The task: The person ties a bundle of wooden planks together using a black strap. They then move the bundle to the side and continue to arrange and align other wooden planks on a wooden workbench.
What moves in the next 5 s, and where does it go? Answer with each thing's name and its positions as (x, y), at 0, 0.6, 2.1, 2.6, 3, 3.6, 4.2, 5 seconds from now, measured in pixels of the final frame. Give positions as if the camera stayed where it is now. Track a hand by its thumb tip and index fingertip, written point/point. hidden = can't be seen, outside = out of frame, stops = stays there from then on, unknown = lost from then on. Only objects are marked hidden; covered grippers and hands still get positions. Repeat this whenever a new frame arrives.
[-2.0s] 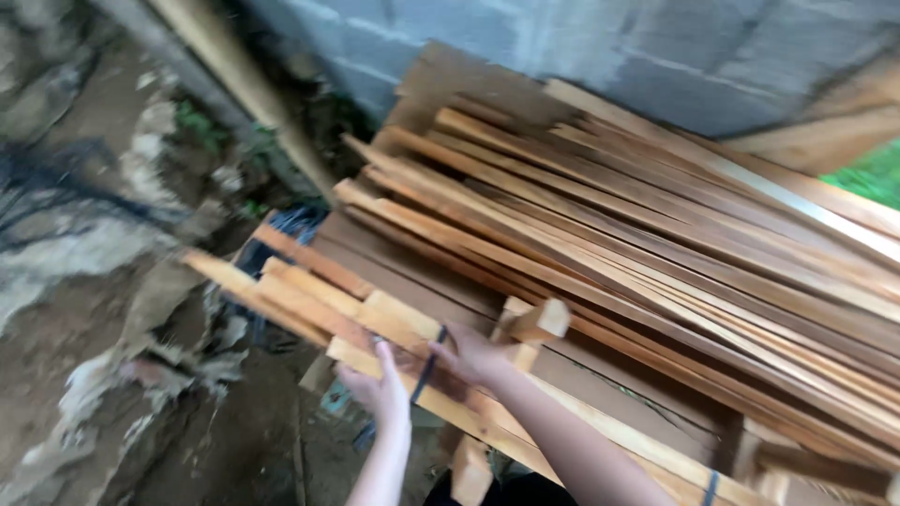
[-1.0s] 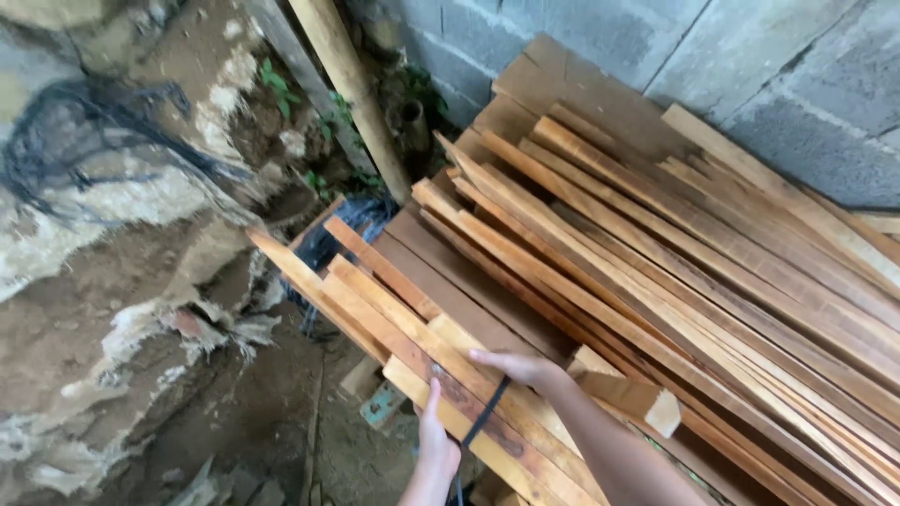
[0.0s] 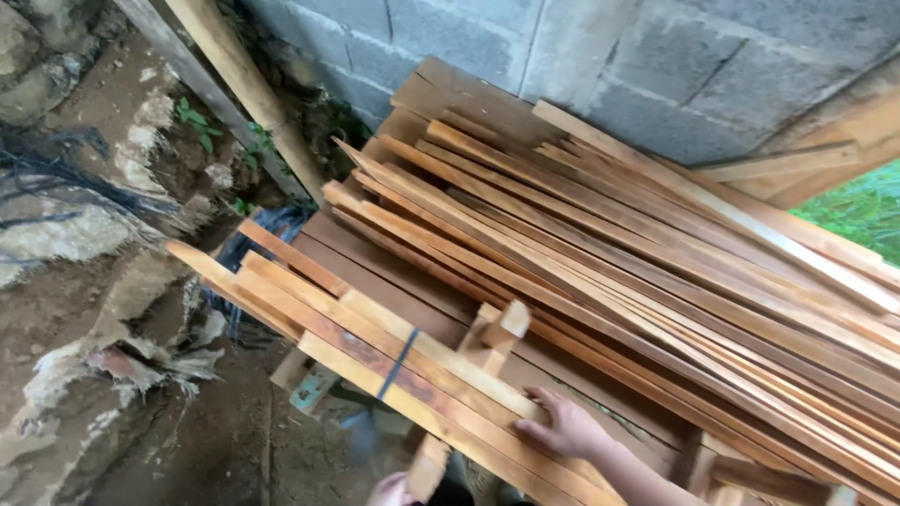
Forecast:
bundle of wooden planks tied with black straps: (517, 439) (523, 443) (539, 474) (557, 482) (555, 478) (575, 488) outside (550, 467)
left hand: (413, 469)/(419, 467) (490, 474)/(502, 477) (592, 481)/(573, 479) (593, 466)/(567, 473) (681, 502)/(645, 493) outside outside (529, 490)/(574, 453)
right hand: (516, 424)/(527, 389) (534, 424)/(553, 417) (665, 492)/outside outside outside outside outside outside/(593, 486)

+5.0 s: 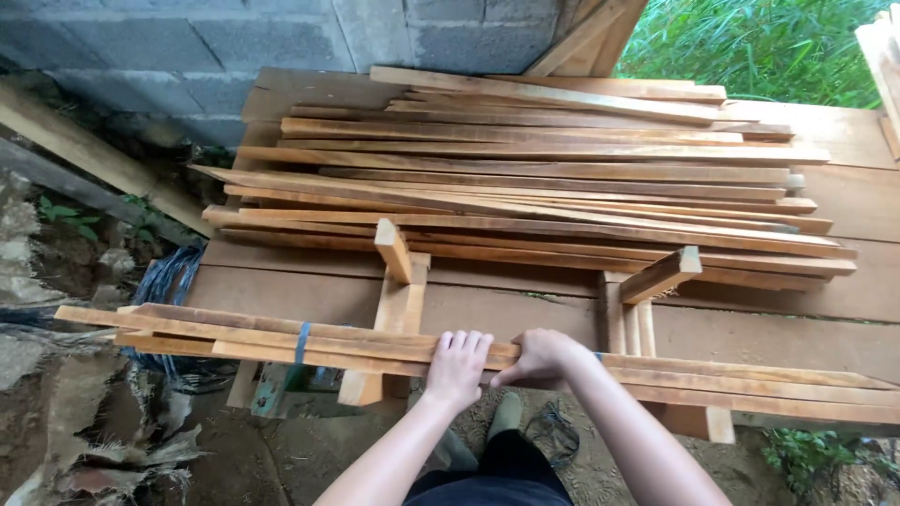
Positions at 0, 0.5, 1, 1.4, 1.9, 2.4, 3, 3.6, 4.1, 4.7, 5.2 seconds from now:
bundle of wooden planks tied with black straps: (471, 358) (472, 363) (384, 358) (371, 355) (374, 361) (425, 359) (429, 364) (433, 342) (440, 314) (454, 307) (459, 318)
left hand: (469, 387)/(486, 338) (494, 371)/(486, 339) (263, 353)/(241, 339) (265, 358)/(292, 343) (274, 362)/(304, 347) (314, 397)/(341, 398) (446, 370)/(456, 377) (428, 336)/(448, 359) (422, 321)/(444, 318) (422, 315)/(429, 330) (421, 317)/(435, 337)
right hand: (495, 391)/(513, 357) (495, 367)/(507, 359) (336, 324)/(342, 322) (285, 324)/(305, 324) (290, 330)/(301, 340) (398, 312)/(408, 313) (465, 339)/(490, 356) (445, 319)/(468, 345) (441, 301)/(478, 301) (527, 331)/(527, 356) (590, 337)/(561, 358)

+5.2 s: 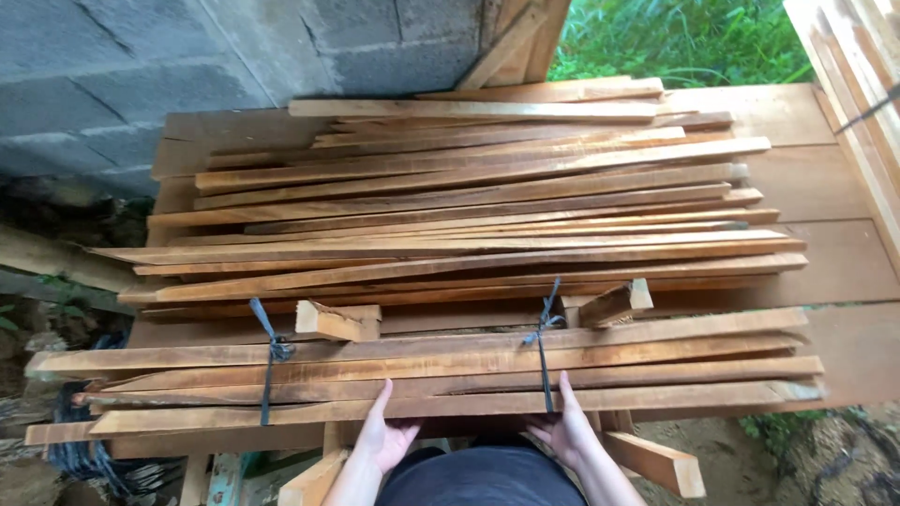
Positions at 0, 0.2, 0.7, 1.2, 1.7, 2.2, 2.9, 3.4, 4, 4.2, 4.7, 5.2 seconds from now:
bundle of wooden planks tied with black straps: (426, 379) (428, 382) (436, 372) (441, 362) (442, 364) (436, 362) (425, 355) (420, 360) (387, 356) (384, 355) (358, 354) (362, 360)
left hand: (387, 381)/(407, 394) (385, 384)/(408, 396) (514, 406)/(492, 345) (501, 410)/(499, 321) (488, 410)/(485, 337) (470, 405)/(477, 348) (467, 390)/(478, 348) (469, 405)/(476, 346) (207, 391)/(178, 398) (232, 393)/(252, 427) (265, 394)/(280, 410) (267, 390)/(278, 404)
right hand: (567, 375)/(542, 392) (566, 372)/(550, 387) (631, 385)/(594, 407) (624, 383)/(586, 410) (563, 373)/(554, 397) (473, 322)/(495, 327) (453, 315)/(480, 332) (460, 309)/(468, 308) (304, 394)/(302, 343) (273, 368)/(300, 320) (251, 355)/(292, 349) (255, 356)/(306, 339)

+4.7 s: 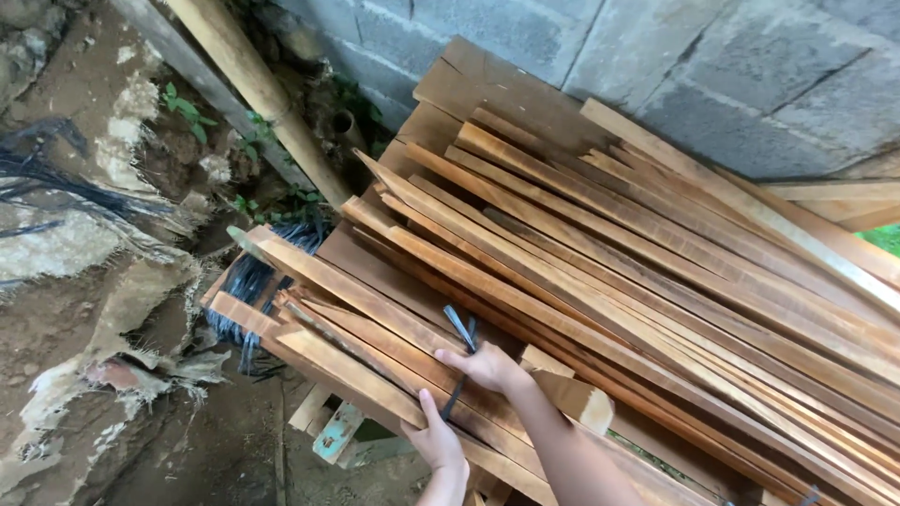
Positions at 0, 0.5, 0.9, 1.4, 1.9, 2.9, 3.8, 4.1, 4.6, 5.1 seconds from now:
bundle of wooden planks tied with black straps: (562, 453) (561, 458) (604, 479) (591, 503) (606, 500) (594, 487) (585, 483) (582, 477) (597, 498) outside
left hand: (422, 395)/(412, 407) (425, 392)/(414, 400) (422, 379)/(409, 391) (375, 500)/(382, 488) outside outside/(572, 496) (580, 502)/outside outside/(541, 499) outside/(541, 494) outside
right hand: (440, 357)/(463, 364) (439, 358)/(471, 355) (497, 438)/(506, 390) outside outside outside outside outside outside outside

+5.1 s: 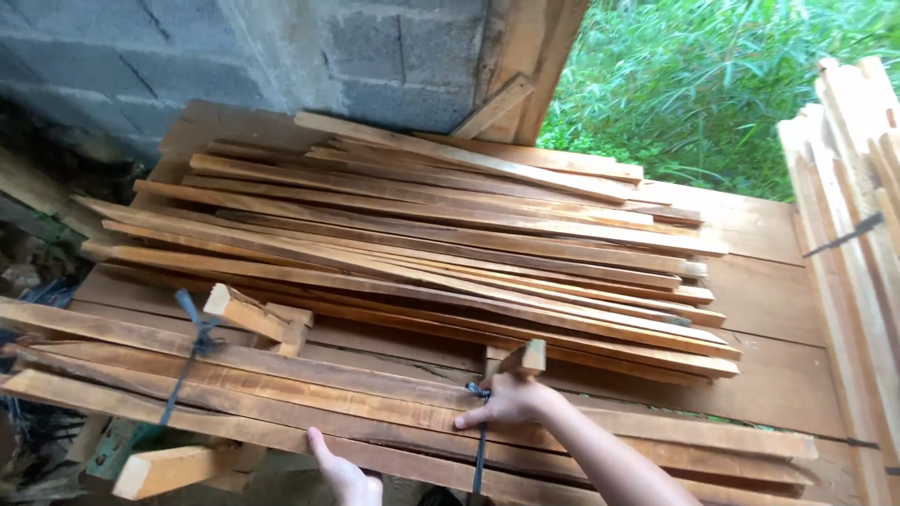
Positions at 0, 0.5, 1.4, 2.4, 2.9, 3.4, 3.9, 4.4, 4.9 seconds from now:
bundle of wooden planks tied with black straps: (352, 408) (410, 459) outside (787, 395) (758, 388) (759, 387) (761, 389) (761, 395) (769, 397)
left hand: (307, 436)/(330, 422) outside/(362, 468) outside/(671, 505) (823, 371)/(789, 379) (778, 369)/(745, 377) (754, 405)/(722, 380) (761, 398)/(731, 376) (759, 406)/(741, 385) (760, 410)/(740, 384)
right hand: (456, 426)/(488, 395) outside/(607, 467) outside outside outside outside (746, 432)/(836, 440) (750, 438)/(825, 426) (760, 442)/(832, 427)

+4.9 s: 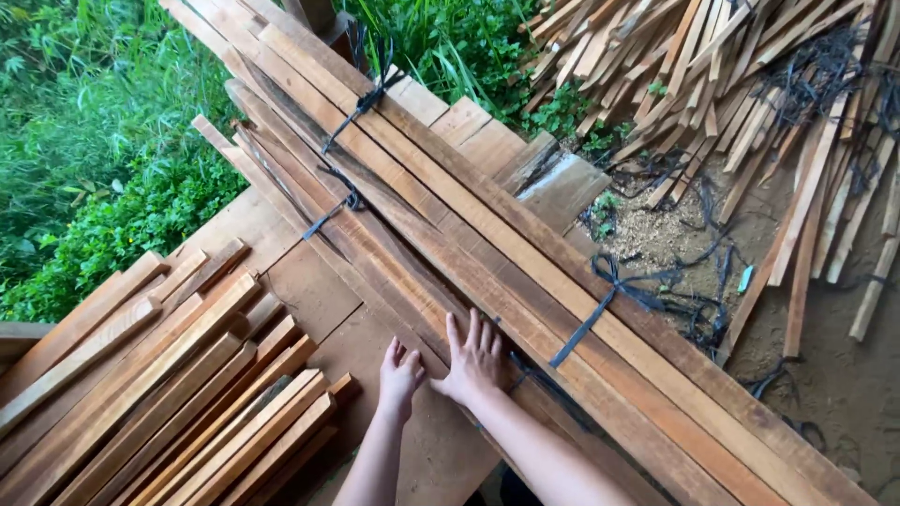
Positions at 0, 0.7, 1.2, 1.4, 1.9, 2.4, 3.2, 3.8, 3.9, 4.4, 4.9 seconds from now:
bundle of wooden planks tied with black straps: (429, 312) (435, 325) (429, 311) (430, 319) (435, 320) (444, 328) (451, 333) (440, 341) (440, 341) (442, 318) (447, 327)
left hand: (414, 355)/(398, 337) (498, 462)/(498, 458) (521, 457)/(536, 465) (526, 463)/(539, 454) (530, 456)/(531, 452) (536, 461)/(536, 456) (542, 469)/(536, 462) (469, 433)/(453, 427) (453, 399)/(433, 401) (457, 359)/(439, 353) (458, 363)/(446, 359)
right hand: (431, 383)/(451, 312) (521, 490)/(564, 435) (541, 490)/(573, 409) (546, 495)/(573, 415) (558, 504)/(578, 425) outside/(593, 437) outside/(603, 451) (525, 503)/(541, 435) (513, 485)/(520, 422) (476, 422)/(490, 339) (477, 418)/(488, 337)

